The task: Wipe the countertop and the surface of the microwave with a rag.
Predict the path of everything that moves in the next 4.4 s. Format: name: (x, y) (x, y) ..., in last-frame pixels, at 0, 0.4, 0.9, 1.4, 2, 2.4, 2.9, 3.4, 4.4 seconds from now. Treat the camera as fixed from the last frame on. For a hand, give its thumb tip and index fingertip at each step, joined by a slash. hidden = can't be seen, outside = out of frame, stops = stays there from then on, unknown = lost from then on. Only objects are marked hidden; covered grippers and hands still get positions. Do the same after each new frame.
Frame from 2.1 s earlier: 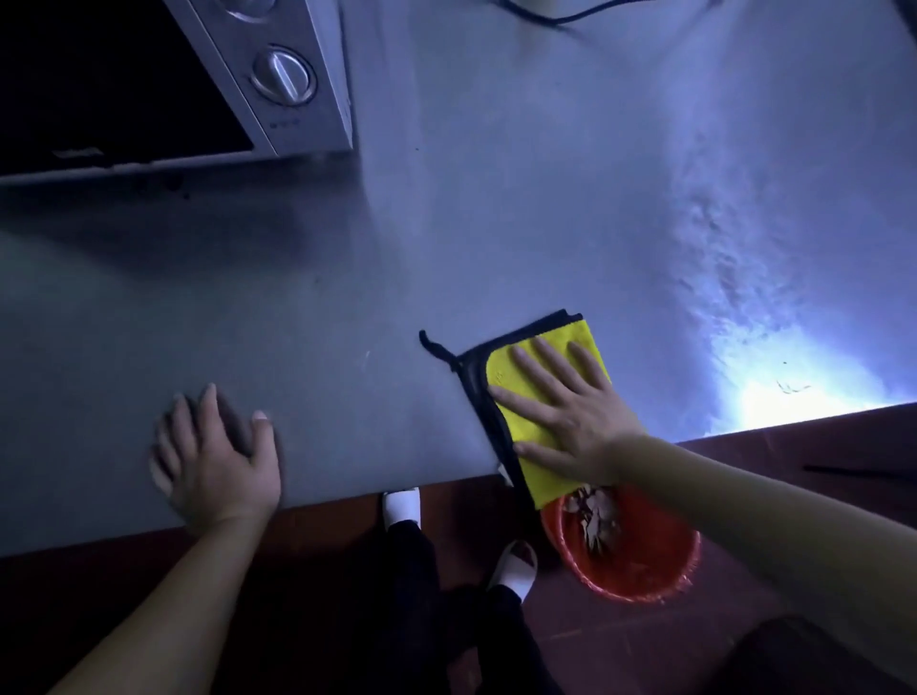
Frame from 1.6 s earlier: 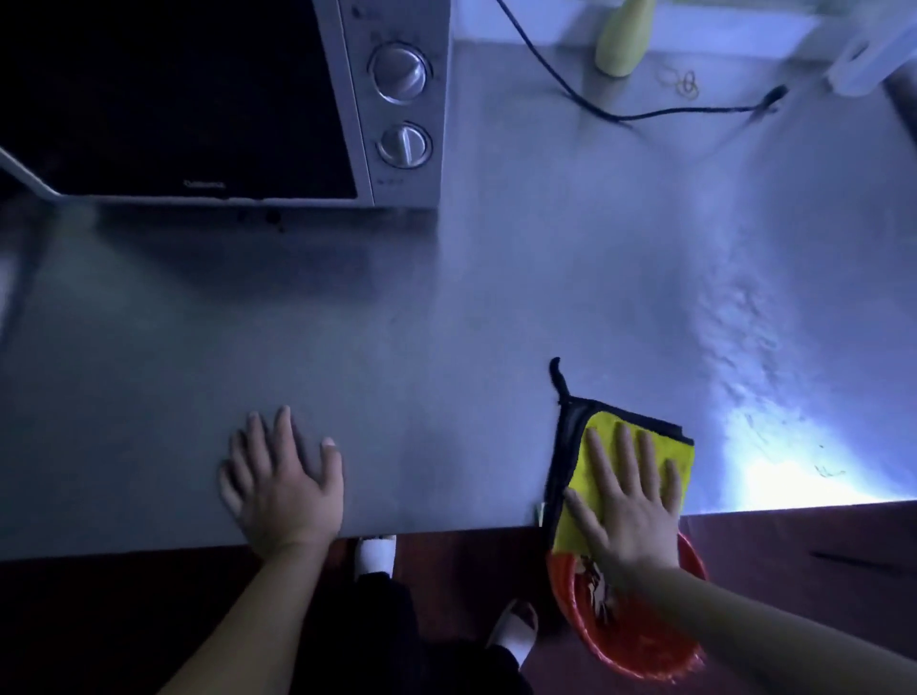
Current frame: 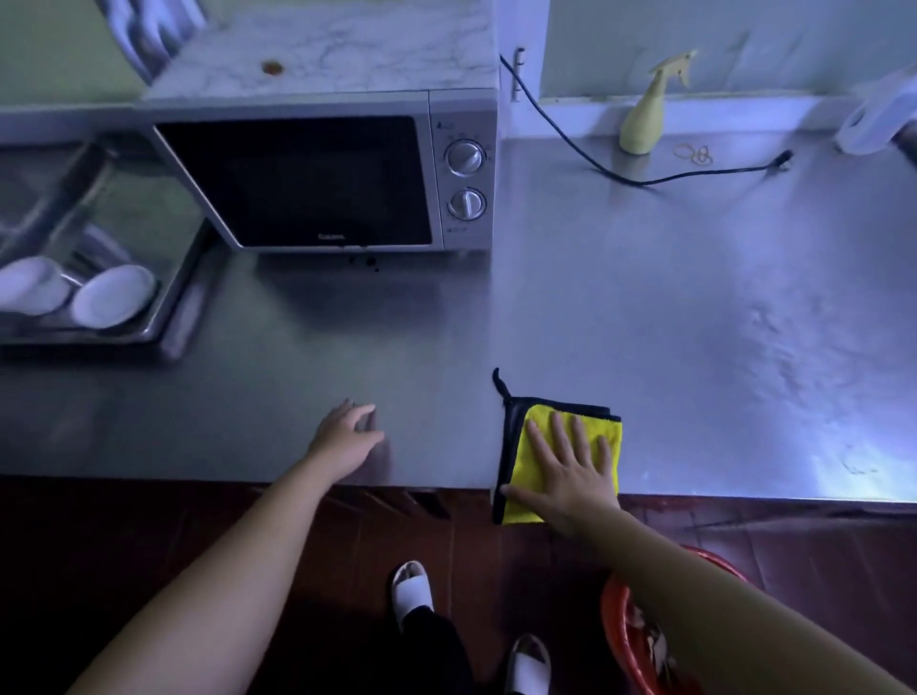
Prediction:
yellow rag with dark trim: (559, 461) (558, 460) (484, 350) (455, 307) (411, 290) (339, 288) (376, 412) (394, 445) (287, 300)
left hand: (379, 434)/(370, 408) (288, 442)/(272, 418) (204, 384)/(178, 383) (209, 396)/(192, 379) (197, 390)/(171, 379) stops
right hand: (503, 483)/(534, 415) (498, 479)/(531, 417) (447, 323)/(483, 307) (428, 296)/(471, 280) (384, 282)/(406, 265) (301, 297)/(312, 267) (340, 436)/(348, 393) (358, 470)/(371, 425) (242, 313)/(263, 281)

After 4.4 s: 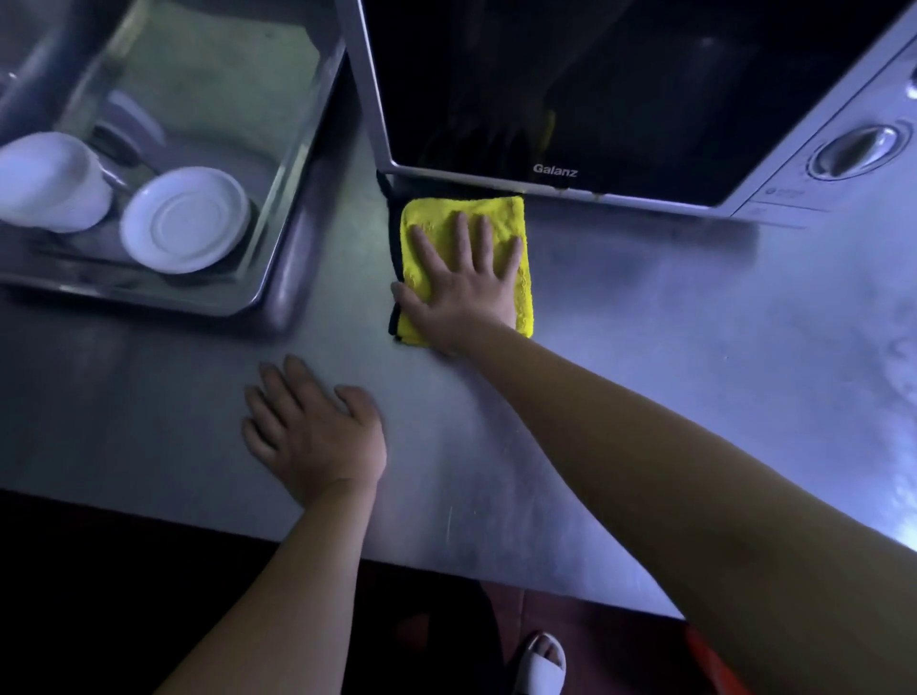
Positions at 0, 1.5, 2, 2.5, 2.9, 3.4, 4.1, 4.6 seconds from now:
yellow rag with dark trim: (461, 267) (372, 322) (356, 502) (274, 435) (177, 550) (251, 593) (723, 366) (731, 260)
left hand: (334, 396)/(288, 373) (269, 440)/(295, 408) (148, 469)/(164, 446) (27, 511)/(40, 482) (48, 518)/(55, 496) (250, 341)/(504, 434) (749, 529)/(825, 419) (416, 248)/(443, 228)
right hand: (397, 281)/(421, 227) (302, 354)/(330, 283) (287, 561)/(324, 472) (215, 461)/(243, 402) (179, 538)/(197, 545) unknown

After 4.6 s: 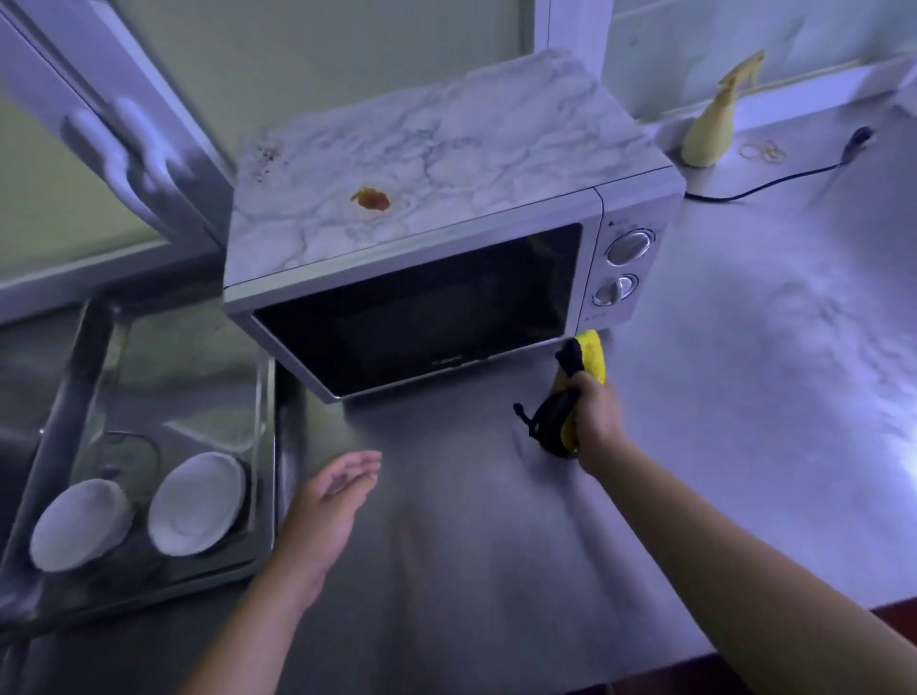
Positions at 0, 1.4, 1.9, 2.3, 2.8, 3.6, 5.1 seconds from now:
yellow rag with dark trim: (569, 396) (330, 403) (417, 462) (519, 456) (519, 438) (511, 435) (550, 449)
left hand: (371, 480)/(383, 460) (270, 602)/(281, 580) (290, 614)/(297, 593) (346, 589)/(356, 567) (339, 603)/(349, 582) (327, 603)/(337, 583) (330, 606)/(340, 587)
right hand: (569, 379)/(569, 384) (282, 396)/(338, 402) (435, 432)/(411, 424) (499, 517)/(502, 459) (509, 421)/(583, 423) (511, 396)/(520, 385) (495, 515)/(475, 468)

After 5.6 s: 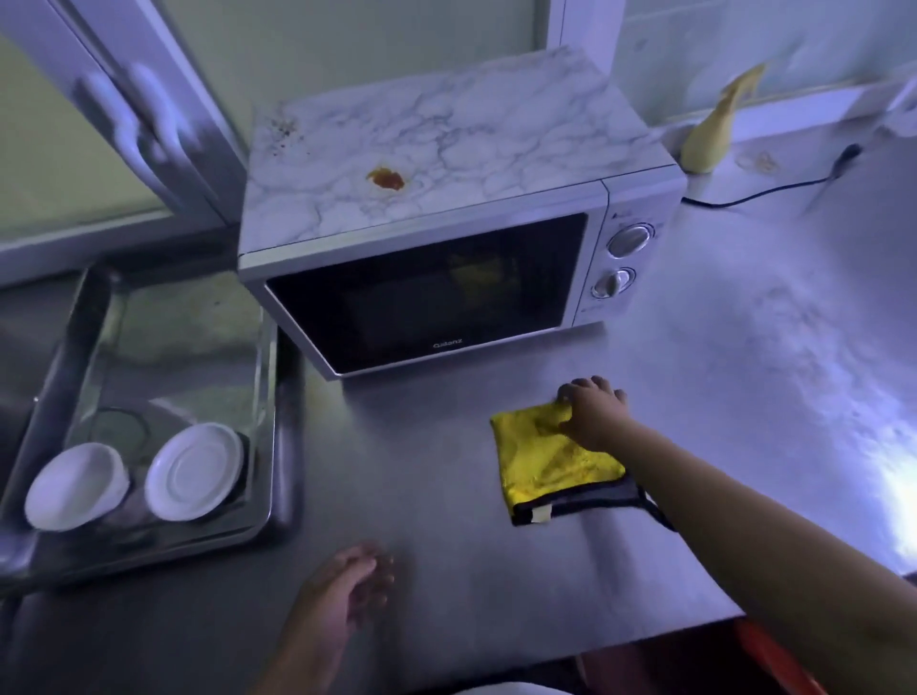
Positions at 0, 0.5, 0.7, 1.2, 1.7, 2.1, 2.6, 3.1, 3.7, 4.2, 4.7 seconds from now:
yellow rag with dark trim: (563, 460) (594, 403) (666, 266) (667, 43) (581, 166) (596, 159) (631, 196) (682, 278) (682, 276) (644, 192) (595, 136)
left hand: (370, 569)/(380, 553) (305, 421)/(315, 402) (248, 246)/(240, 220) (292, 195)/(267, 190) (285, 216)/(278, 227) (290, 246)/(296, 249) (296, 323)/(297, 316) (267, 373)/(293, 365) (292, 348)/(281, 314) (310, 317)/(267, 298) (299, 319)/(259, 305)
right hand: (560, 420)/(564, 395) (590, 376)/(584, 380) (703, 241)/(676, 249) (618, 127)/(599, 86) (643, 148)/(641, 161) (655, 144)/(662, 155) (705, 184)/(697, 202) (771, 278)/(759, 293) (635, 266)/(657, 214) (625, 202)/(595, 152) (570, 138)/(557, 108)

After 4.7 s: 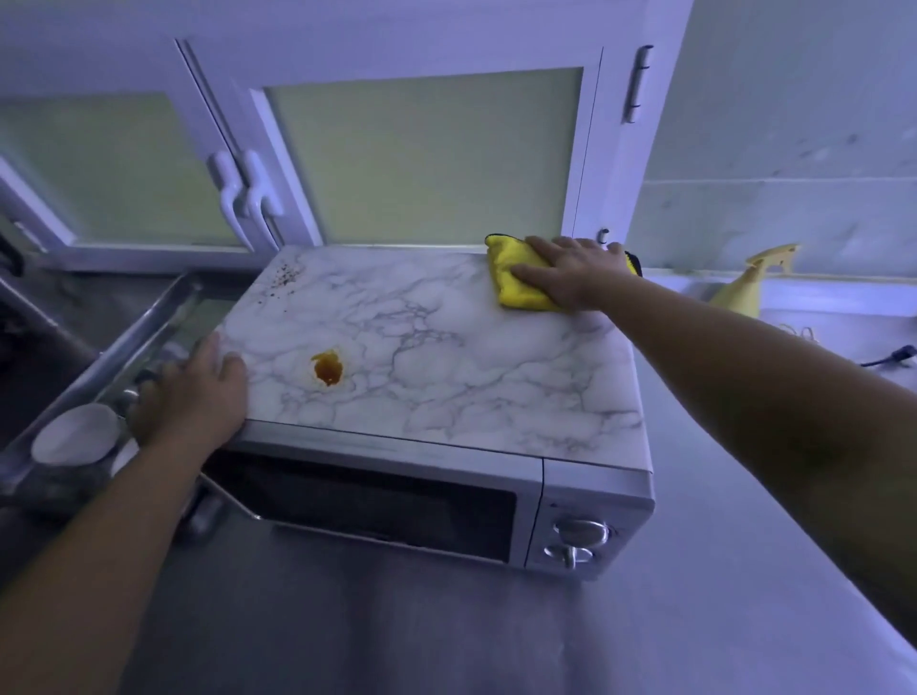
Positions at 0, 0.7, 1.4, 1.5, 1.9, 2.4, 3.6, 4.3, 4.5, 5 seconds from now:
yellow rag with dark trim: (552, 274) (543, 457) (478, 279) (477, 270) (462, 276) (423, 367) (352, 282) (323, 395) (295, 434) (336, 354)
left hand: (225, 355)/(212, 337) (225, 355)/(208, 333) (224, 358)/(209, 334) (226, 357)/(209, 333) (221, 361)/(212, 340) (219, 361)/(211, 344) (206, 365)/(200, 342) (199, 360)/(204, 351) (201, 358)/(213, 358) (201, 360)/(213, 359)
right hand: (518, 271)/(529, 243) (477, 468)/(490, 381) (429, 278)/(446, 246) (426, 265)/(448, 242) (421, 287)/(454, 256) (350, 370)/(399, 320) (296, 279)/(335, 248) (239, 411)/(296, 341) (238, 481)/(258, 382) (295, 353)/(318, 323)

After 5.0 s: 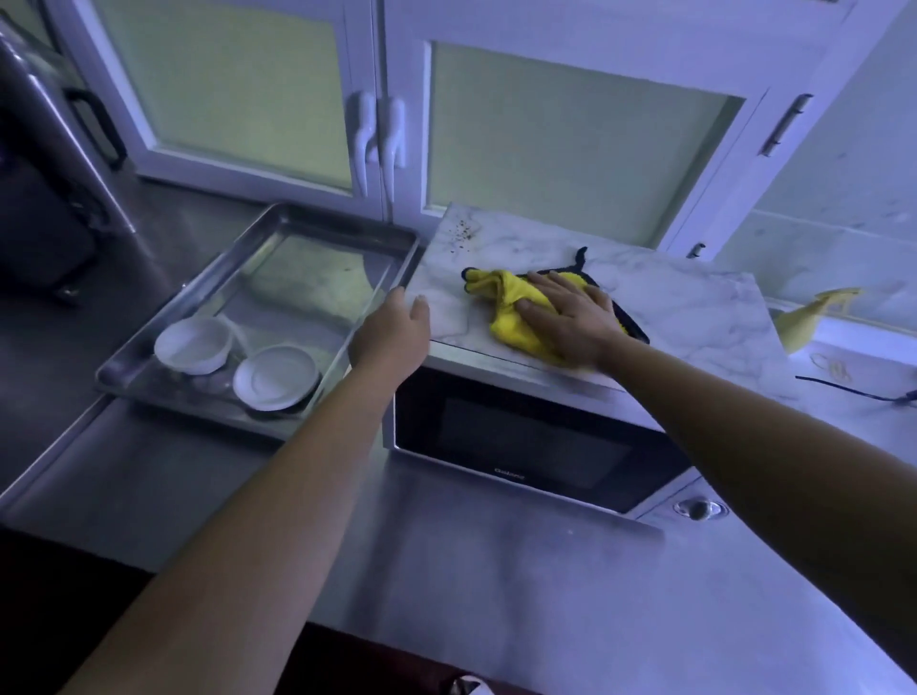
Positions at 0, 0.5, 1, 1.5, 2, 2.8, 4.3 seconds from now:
yellow rag with dark trim: (545, 311) (477, 218) (459, 251) (459, 316) (524, 376) (689, 431) (712, 334)
left hand: (418, 295)/(405, 296) (399, 300)/(408, 316) (377, 319)/(387, 318) (357, 318)/(380, 331) (392, 262)/(409, 270) (649, 384)/(646, 374) (771, 334)/(744, 296)
right hand: (519, 304)/(518, 281) (443, 211)/(459, 205) (409, 252)/(407, 236) (408, 327)/(395, 287) (535, 349)/(495, 378) (754, 415)/(749, 404) (803, 359)/(756, 341)

